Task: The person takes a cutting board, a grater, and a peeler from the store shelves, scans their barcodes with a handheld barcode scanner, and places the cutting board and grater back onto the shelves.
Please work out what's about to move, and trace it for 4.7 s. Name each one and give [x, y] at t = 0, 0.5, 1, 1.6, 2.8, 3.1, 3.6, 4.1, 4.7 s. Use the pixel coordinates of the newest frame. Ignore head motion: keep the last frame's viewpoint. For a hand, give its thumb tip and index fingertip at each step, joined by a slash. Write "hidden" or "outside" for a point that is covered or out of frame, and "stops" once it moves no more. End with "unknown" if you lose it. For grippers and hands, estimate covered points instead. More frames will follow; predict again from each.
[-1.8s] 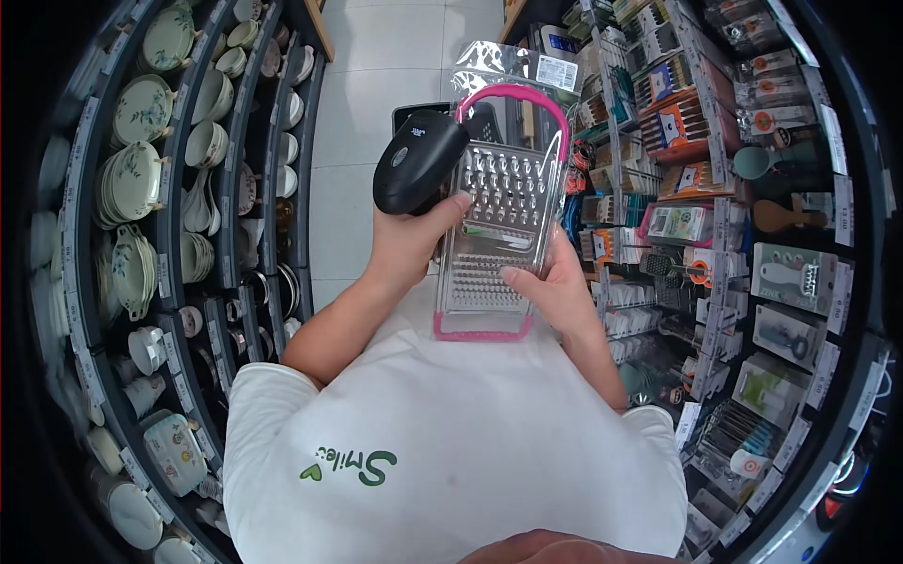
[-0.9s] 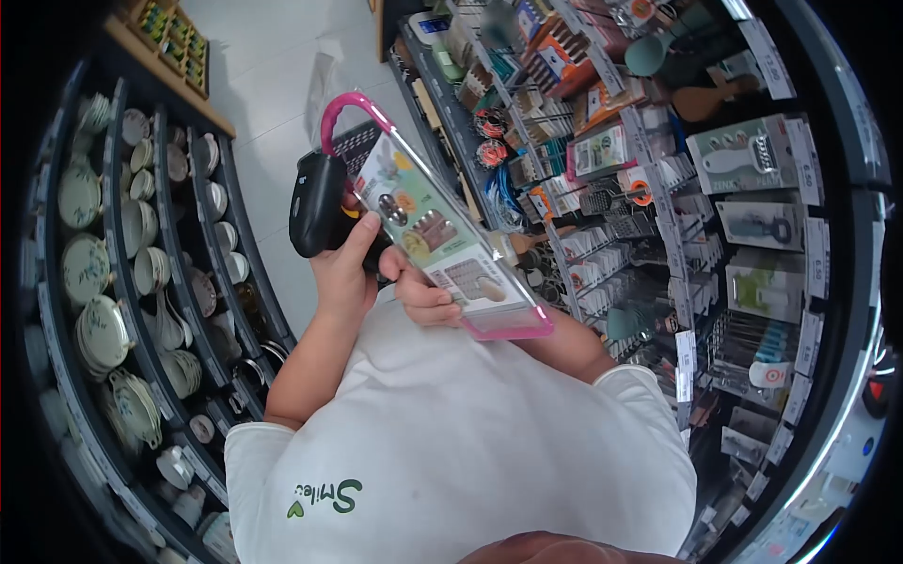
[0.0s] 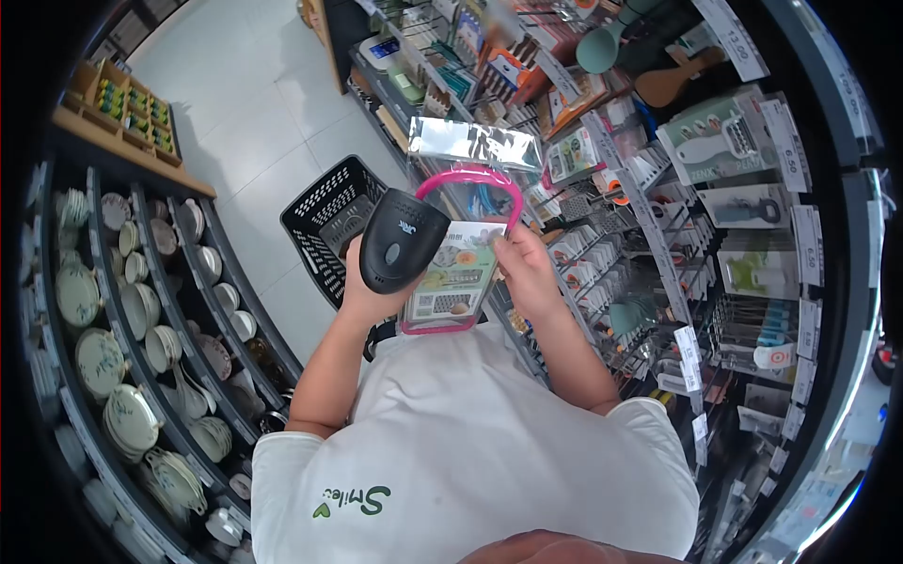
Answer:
pink-handled packaged metal grater: [460, 251] [496, 239] [546, 198] [544, 194] [554, 187] [557, 185] [563, 171] [568, 173] [568, 159]
black handheld barcode scanner: [402, 240] [443, 217] [398, 270] [396, 301] [362, 341] [364, 343] [368, 340] [372, 342] hidden
left hand: [423, 260]/[416, 236] [462, 246]/[457, 224] [403, 288]/[400, 283] [395, 318]/[388, 308] [371, 338]/[360, 339] [377, 326]/[366, 326] [386, 315]/[374, 314] [400, 333]/[389, 331] [419, 341]/[409, 338]
right hand: [496, 243]/[479, 228] [529, 224]/[518, 219] [570, 199]/[562, 198] [569, 191]/[560, 192] unknown

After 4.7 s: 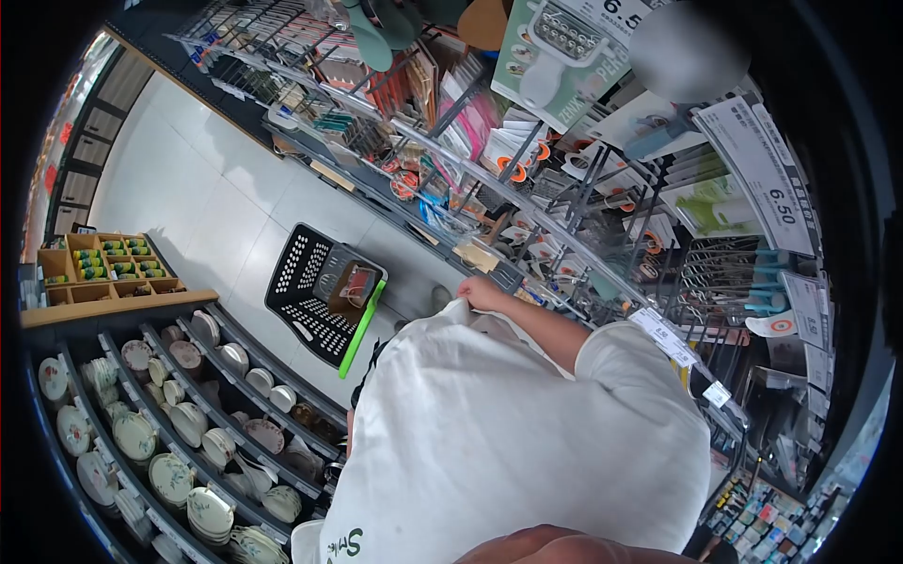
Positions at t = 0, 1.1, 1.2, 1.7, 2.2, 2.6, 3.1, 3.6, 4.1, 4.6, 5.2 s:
black handheld barcode scanner: hidden [360, 384] [359, 379] [375, 408] [354, 403] [368, 407] [356, 389] [348, 399] [341, 401] [342, 397] [341, 423]
left hand: [399, 380]/[391, 379] [371, 398]/[369, 401] [370, 394]/[369, 398] [388, 421]/[386, 422] [371, 411]/[372, 411] [381, 418]/[378, 421] [366, 403]/[365, 405] [360, 411]/[359, 412] [351, 414]/[350, 416] [352, 411]/[349, 413] [348, 432]/[350, 433]
right hand: [460, 296]/[461, 296] [444, 488]/[436, 488] [411, 487]/[407, 484] [259, 487]/[260, 481] [301, 492]/[293, 488] [283, 462]/[283, 469] [300, 538]/[294, 530] [252, 562]/[247, 543] [253, 562]/[258, 552] outside [354, 538]/[335, 547]

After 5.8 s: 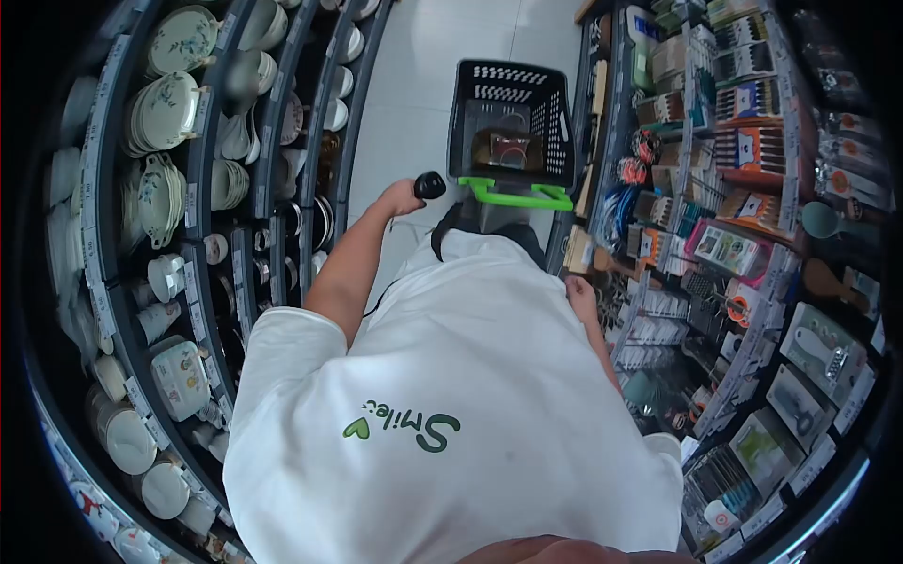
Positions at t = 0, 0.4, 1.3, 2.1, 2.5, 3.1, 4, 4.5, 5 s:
black handheld barcode scanner: [429, 186] [420, 210] [425, 208] [427, 214] [405, 232] [401, 227] [411, 222] [403, 223] [412, 223]
black shopping basket with green handle: [511, 127] [511, 127] [511, 127] [511, 127] [511, 127] [511, 127] [512, 137] [511, 136] [538, 150]
left hand: [421, 207]/[418, 201] [406, 228]/[406, 222] [418, 227]/[414, 223] [413, 231]/[415, 226] [401, 253]/[396, 250] [399, 250]/[393, 249] [409, 242]/[404, 239] [400, 246]/[394, 243] [406, 235]/[399, 232]
right hand: [567, 282]/[564, 282] [556, 255]/[552, 255] [550, 315]/[536, 288] [562, 252]/[562, 233] [560, 219]/[572, 187] [538, 213]/[551, 192] [510, 226]/[529, 223] stops

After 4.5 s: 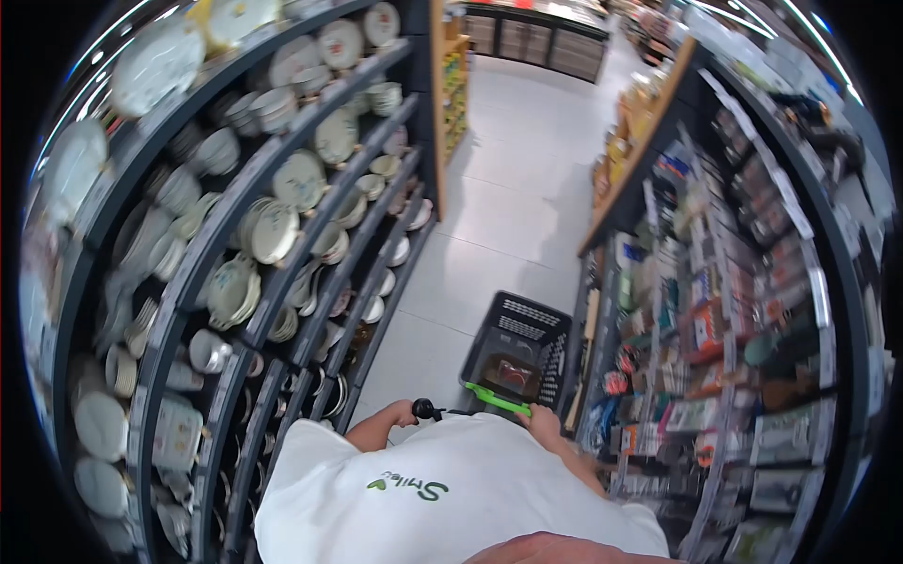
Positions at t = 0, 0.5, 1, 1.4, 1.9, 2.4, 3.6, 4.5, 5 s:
black handheld barcode scanner: [422, 407] [429, 409] [453, 410] [426, 428] [445, 457] [423, 473] [587, 529] [605, 531] [610, 539]
white peeler on green card: [787, 434] [787, 434] [787, 434] [787, 434] [786, 434] [785, 407] [636, 519] [654, 514] [658, 520]
black shopping basket with green handle: [516, 352] [545, 366] [550, 389] [560, 436] stops
left hand: [416, 424]/[411, 421] [423, 417]/[417, 414] [447, 426]/[442, 422] [420, 437]/[415, 435] [436, 467]/[434, 465] [423, 481]/[420, 479] [591, 555]/[608, 528] [610, 553]/[618, 538] [612, 563]/[623, 544]
right hand: [518, 414]/[532, 414] [515, 418]/[528, 418] [519, 437]/[532, 434] [538, 442]/[557, 424] [768, 463]/[783, 471] [776, 433]/[778, 433] [642, 555]/[641, 542] outside outside

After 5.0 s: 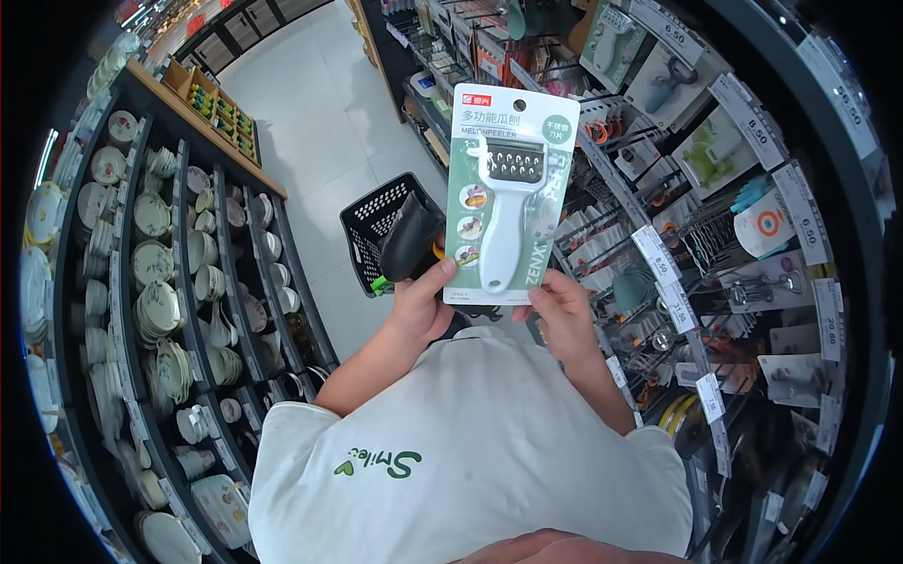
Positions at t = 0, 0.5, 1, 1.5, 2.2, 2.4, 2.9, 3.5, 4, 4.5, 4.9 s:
black handheld barcode scanner: [411, 235] [413, 232] [412, 222] [418, 219] [424, 214] [424, 214] [421, 214] [413, 219] [414, 220] [414, 223] [421, 225]
left hand: [454, 262]/[453, 235] [457, 258]/[454, 232] [452, 251]/[458, 211] [459, 239]/[459, 222] [458, 232]/[469, 205] [462, 232]/[464, 217] [457, 235]/[463, 210] [454, 239]/[457, 224] [454, 244]/[455, 225] [452, 252]/[459, 230] [463, 262]/[463, 228]
right hand: [533, 289]/[517, 282] [535, 284]/[517, 280] [539, 278]/[518, 276] [552, 265]/[523, 269] [556, 263]/[529, 269] [554, 261]/[528, 269] [549, 262]/[525, 265] [542, 261]/[518, 259] [541, 262]/[517, 261] [536, 264]/[514, 259] [528, 266]/[506, 261]

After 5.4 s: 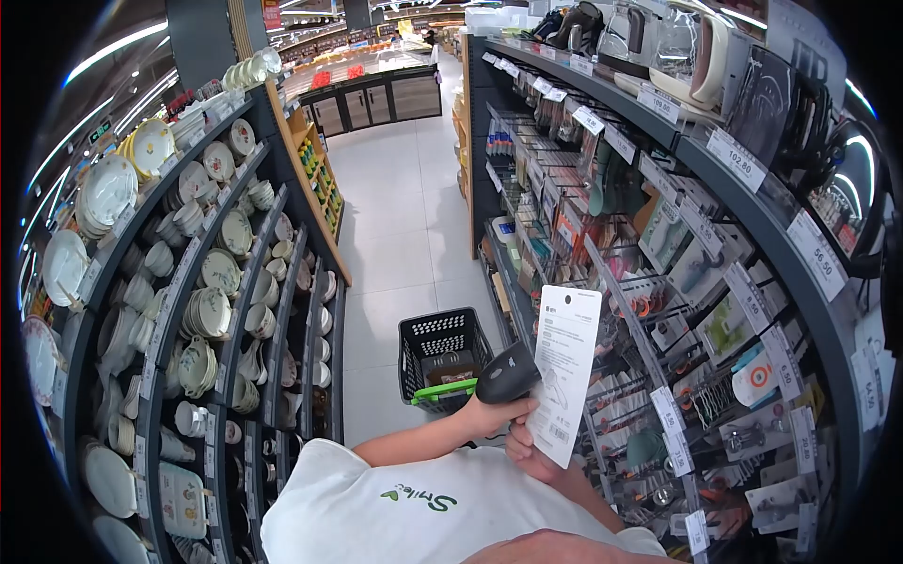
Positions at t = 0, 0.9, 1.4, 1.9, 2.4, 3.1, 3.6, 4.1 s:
black handheld barcode scanner: [508, 374] [487, 368] [475, 360] [493, 370] [544, 409] [448, 337] [408, 313] [410, 301]
white peeler on green card: [562, 374] [552, 348] [555, 333] [612, 315] [638, 306] [524, 318] [479, 289] [478, 283]
left hand: [532, 406]/[532, 388] [513, 387]/[509, 370] [505, 381]/[502, 366] [518, 388]/[515, 369] [546, 430]/[548, 415] [477, 356]/[478, 340] [438, 332]/[436, 317] [435, 320]/[434, 308]
right hand: [544, 408]/[525, 423] [556, 412]/[546, 400] [565, 398]/[548, 393] [592, 381]/[586, 364] [609, 374]/[601, 362] [547, 383]/[533, 374] [508, 350]/[494, 340] [497, 343]/[487, 332]

